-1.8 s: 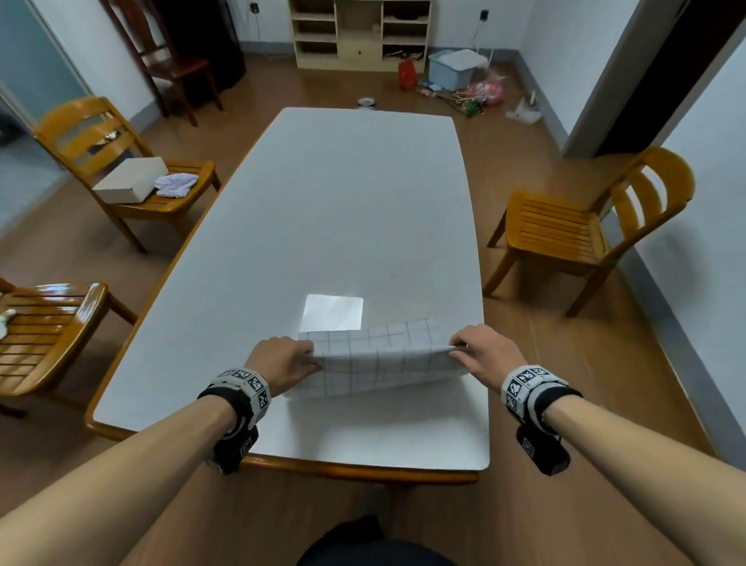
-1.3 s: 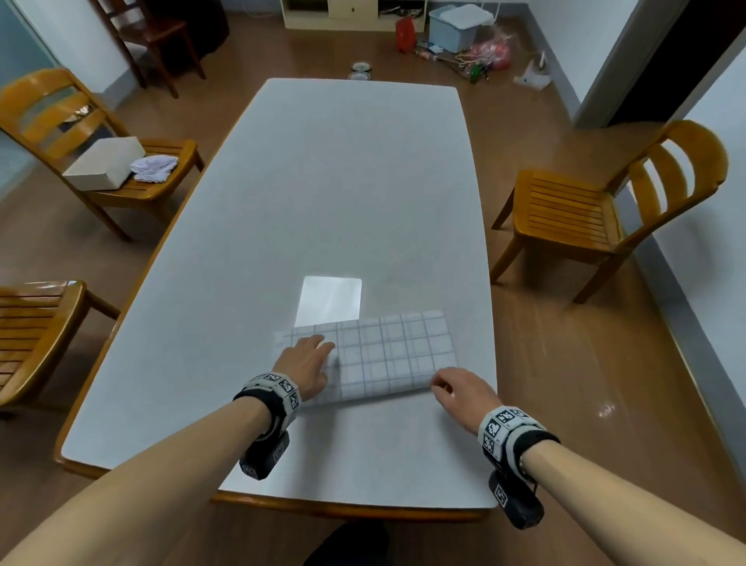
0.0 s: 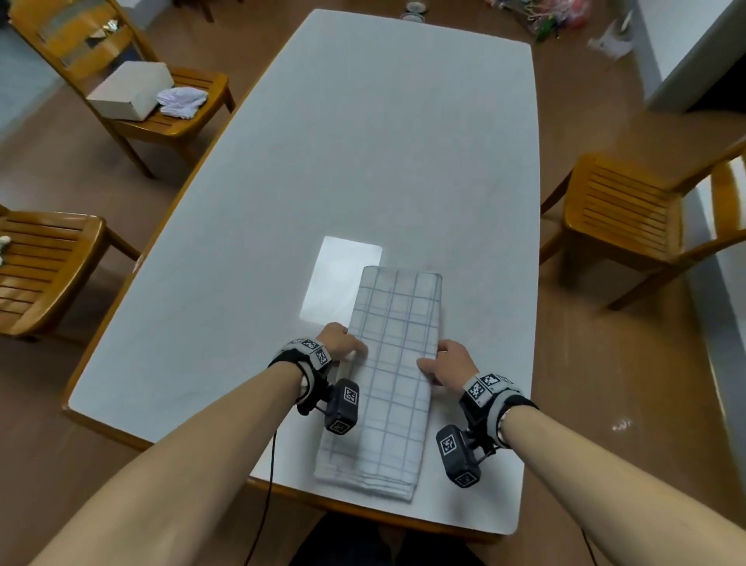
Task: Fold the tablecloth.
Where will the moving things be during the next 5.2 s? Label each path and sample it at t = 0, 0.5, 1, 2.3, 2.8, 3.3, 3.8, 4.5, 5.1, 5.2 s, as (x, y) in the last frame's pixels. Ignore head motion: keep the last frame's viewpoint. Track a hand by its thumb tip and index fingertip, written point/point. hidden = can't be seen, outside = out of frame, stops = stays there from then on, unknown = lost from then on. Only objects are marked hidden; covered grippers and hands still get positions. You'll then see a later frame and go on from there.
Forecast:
grey checked tablecloth: (388, 376) (413, 195) (395, 338) (439, 282) (425, 301) (445, 341) (497, 399) (216, 457) outside outside
left hand: (365, 355)/(351, 349) (376, 225)/(378, 192) (363, 368)/(372, 353) (426, 274)/(427, 270) (415, 305)/(408, 293) (425, 308)/(422, 306) (485, 395)/(471, 368) (169, 452)/(137, 365) outside outside
right hand: (419, 365)/(427, 356) (447, 228)/(448, 202) (425, 365)/(413, 358) (471, 283)/(463, 283) (446, 310)/(447, 316) (467, 330)/(462, 306) (530, 389)/(498, 357) (247, 464)/(238, 341) outside outside

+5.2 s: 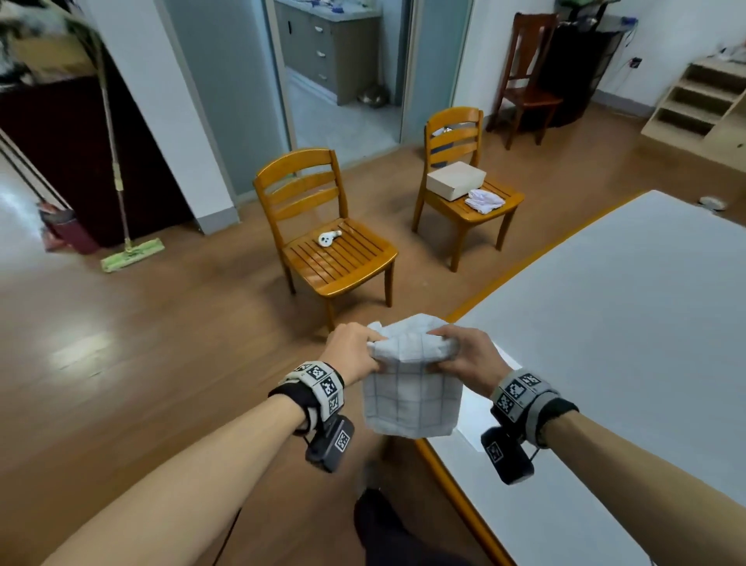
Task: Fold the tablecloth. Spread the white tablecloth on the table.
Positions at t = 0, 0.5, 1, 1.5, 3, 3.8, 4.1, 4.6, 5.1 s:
grey checked tablecloth: (410, 373) (353, 267) (389, 217) (433, 201) (510, 177) (500, 206) (499, 213) (501, 207) (504, 198)
left hand: (382, 368)/(388, 349) (337, 227)/(332, 228) (372, 195)/(373, 182) (414, 157)/(414, 159) (504, 144)/(504, 142) (493, 179)/(498, 178) (489, 186)/(494, 186) (498, 175)/(498, 176) (470, 163)/(467, 160)
right hand: (430, 370)/(427, 341) (365, 232)/(373, 227) (402, 177)/(410, 178) (419, 166)/(431, 161) (526, 145)/(531, 148) (515, 186)/(521, 181) (511, 193)/(517, 192) (510, 184)/(518, 189) (512, 173)/(519, 172)

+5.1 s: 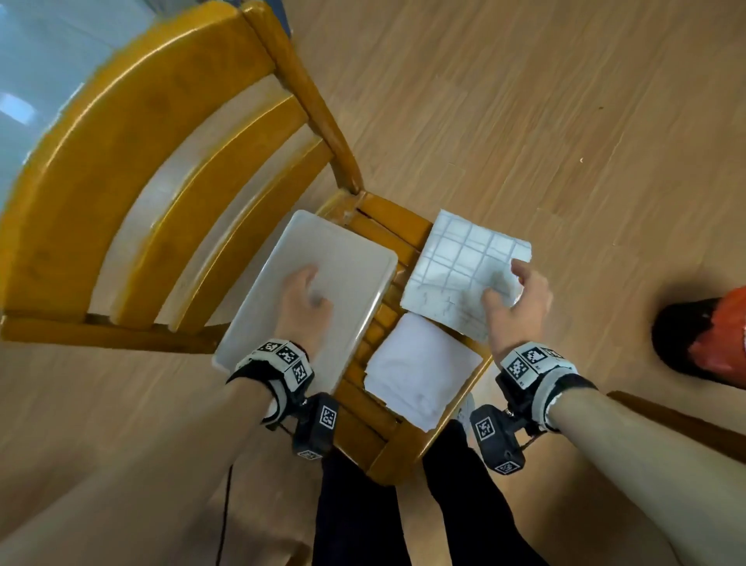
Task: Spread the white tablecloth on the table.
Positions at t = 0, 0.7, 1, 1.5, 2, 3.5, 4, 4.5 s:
grey checked tablecloth: (466, 274) (484, 275) (484, 275) (484, 275) (484, 275) (492, 283) (418, 280) (347, 300)
grey plastic box lid: (310, 301) (317, 312) (320, 313) (318, 314) (349, 264) (382, 278) (273, 402) (248, 416)
left hand: (324, 296)/(312, 265) (263, 317)/(244, 293) (262, 319)/(245, 292) (260, 318)/(244, 294) (281, 248)/(275, 271) (328, 268)/(333, 273) (196, 414)/(204, 413) (169, 442)/(182, 437)
right hand: (490, 291)/(513, 264) (339, 329)/(366, 329) (345, 346)/(365, 341) (353, 347)/(370, 343) (390, 311)/(407, 304) (502, 284)/(514, 280) (427, 295)/(439, 290) (337, 345)/(337, 339)

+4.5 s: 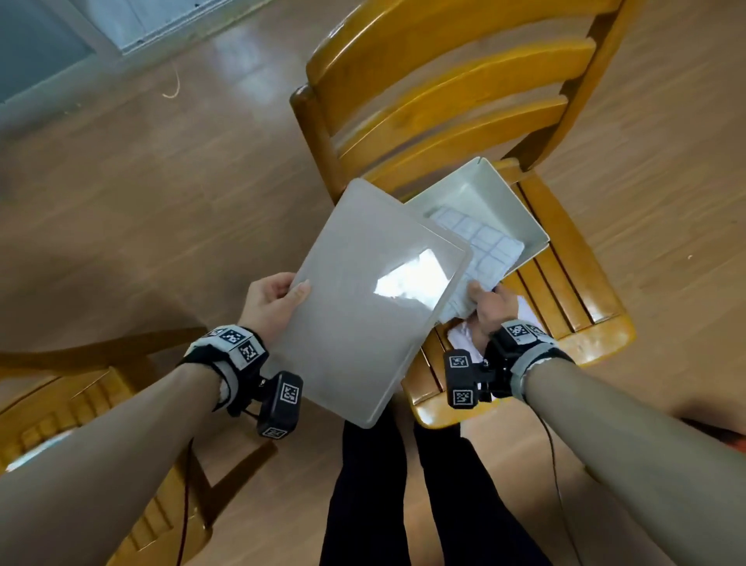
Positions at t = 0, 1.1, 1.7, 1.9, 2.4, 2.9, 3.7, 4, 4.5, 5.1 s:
grey plastic box lid: (365, 302) (535, 257) (507, 213) (512, 214) (535, 209) (526, 224) (531, 207) (539, 206) (598, 246) (598, 246)
white tablecloth: (484, 335) (484, 335) (484, 335) (484, 335) (484, 335) (484, 335) (484, 335) (484, 335) (506, 347) (586, 416)
left hand: (308, 283)/(313, 287) (432, 223)/(433, 227) (426, 208)/(419, 198) (429, 217)/(420, 198) (445, 209)/(439, 197) (441, 215)/(438, 213) (452, 204)/(446, 191) (464, 202)/(454, 193) (513, 267)/(532, 245) (593, 368)/(610, 356)
right hand: (468, 286)/(467, 281) (519, 308)/(518, 305) (494, 287)/(502, 277) (495, 285)/(507, 280) (511, 280)/(527, 281) (504, 300)/(510, 304) (506, 285)/(510, 274) (518, 292)/(524, 282) (516, 361)/(516, 383) (596, 448)/(607, 471)

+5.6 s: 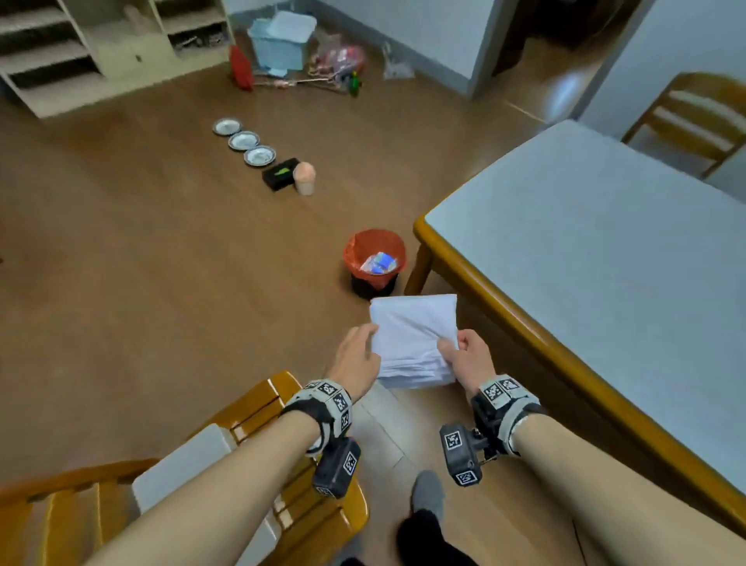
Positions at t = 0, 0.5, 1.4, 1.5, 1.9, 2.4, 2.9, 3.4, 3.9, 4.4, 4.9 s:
white tablecloth: (414, 338) (649, 318) outside outside outside outside (743, 312) outside (720, 305) (694, 298) (616, 247)
left hand: (371, 356)/(378, 328) (610, 312)/(613, 281) outside/(737, 317) (741, 327)/(727, 316) (744, 304)/(743, 305) (710, 314)/(704, 309) (691, 322)/(687, 322) (663, 280)/(669, 281) (661, 305)/(660, 298) (623, 276)/(615, 268) (569, 238)/(565, 239)
right hand: (439, 342)/(448, 346) (668, 333)/(663, 336) outside outside outside outside (731, 339)/(743, 345) (712, 300)/(704, 295) (731, 356)/outside (724, 350)/(740, 347) (640, 295)/(661, 296)

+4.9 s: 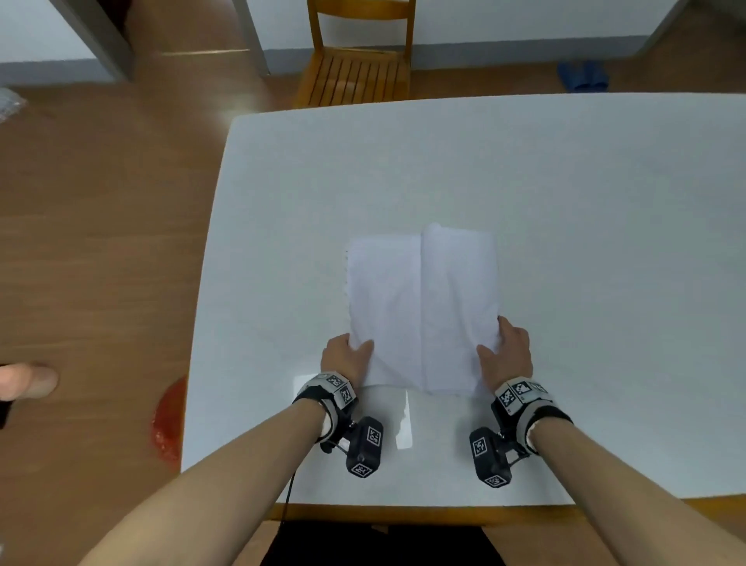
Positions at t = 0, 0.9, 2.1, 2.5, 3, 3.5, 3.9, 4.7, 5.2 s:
white tablecloth: (422, 309) (246, 286) (246, 276) (301, 283) (292, 279) (292, 280) (338, 286) (349, 291) (364, 287)
left hand: (370, 341)/(367, 352) (169, 335)/(165, 321) (294, 299)/(290, 291) (347, 314)/(352, 300) (306, 345)/(308, 308) (308, 349)/(311, 314) (319, 358)/(317, 332) (396, 386)/(394, 351) (416, 363)/(411, 345)
right hand: (484, 348)/(499, 321) (301, 311)/(317, 288) (369, 323)/(373, 307) (427, 334)/(429, 315) (320, 343)/(350, 314) (399, 303)/(410, 308) (497, 340)/(505, 333) (426, 346)/(436, 335) (565, 322)/(564, 324)

